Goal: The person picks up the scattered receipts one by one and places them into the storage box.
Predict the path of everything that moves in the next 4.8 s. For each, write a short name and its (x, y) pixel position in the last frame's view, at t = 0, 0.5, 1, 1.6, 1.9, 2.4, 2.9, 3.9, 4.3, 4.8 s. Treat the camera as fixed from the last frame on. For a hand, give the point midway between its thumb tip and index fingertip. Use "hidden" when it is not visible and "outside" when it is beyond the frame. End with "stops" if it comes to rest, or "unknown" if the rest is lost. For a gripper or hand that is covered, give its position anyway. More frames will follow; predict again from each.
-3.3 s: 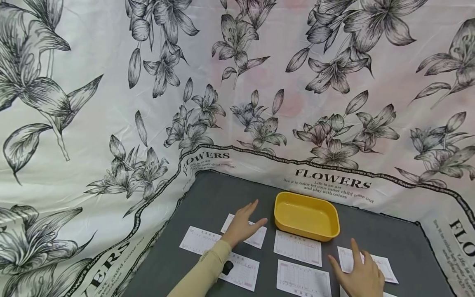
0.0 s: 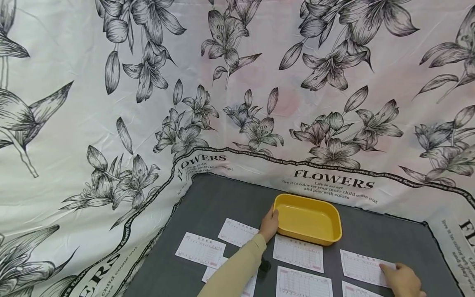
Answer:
white paper receipt: (368, 269) hidden hidden (373, 236) (363, 225) (342, 221) (320, 219) (304, 226) stops

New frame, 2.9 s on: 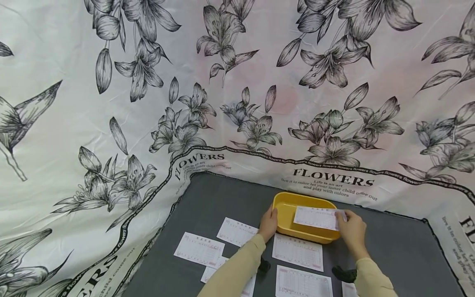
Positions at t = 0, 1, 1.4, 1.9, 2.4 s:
white paper receipt: (319, 219) (303, 226) stops
right hand: (342, 211) (323, 217) (324, 217) (328, 216) (347, 223)

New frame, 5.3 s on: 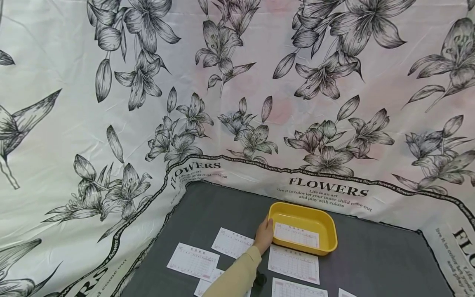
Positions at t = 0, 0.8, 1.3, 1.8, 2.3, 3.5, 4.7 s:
white paper receipt: hidden hidden (362, 274) (348, 247) (324, 232) (302, 233) (302, 235)

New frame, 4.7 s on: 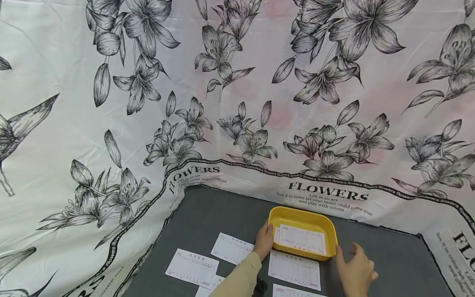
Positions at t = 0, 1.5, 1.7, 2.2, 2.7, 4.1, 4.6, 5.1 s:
white paper receipt: (294, 270) (294, 270) (293, 269) (294, 269) (296, 271) (311, 232) (306, 235) (298, 239)
right hand: (348, 244) (313, 267) (311, 267) (316, 267) (319, 267) (333, 227) (325, 226) (320, 231)

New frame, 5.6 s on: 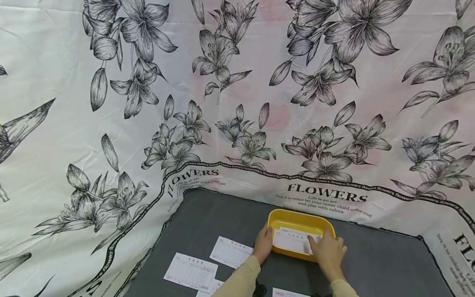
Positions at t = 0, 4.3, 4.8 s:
white paper receipt: (287, 294) (306, 282) (315, 261)
right hand: (319, 233) (339, 274) (346, 255)

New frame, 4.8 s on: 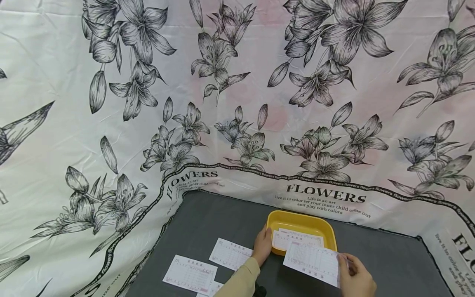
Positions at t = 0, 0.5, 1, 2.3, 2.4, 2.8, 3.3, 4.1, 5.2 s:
white paper receipt: (314, 262) (313, 246) (308, 241) (298, 243) stops
left hand: (272, 223) (272, 222) (272, 222) (272, 222) (272, 222) (270, 222) (264, 219) (228, 227) (229, 244)
right hand: (345, 255) (342, 237) (331, 228) (320, 232) (322, 231) (339, 236) (338, 244) stops

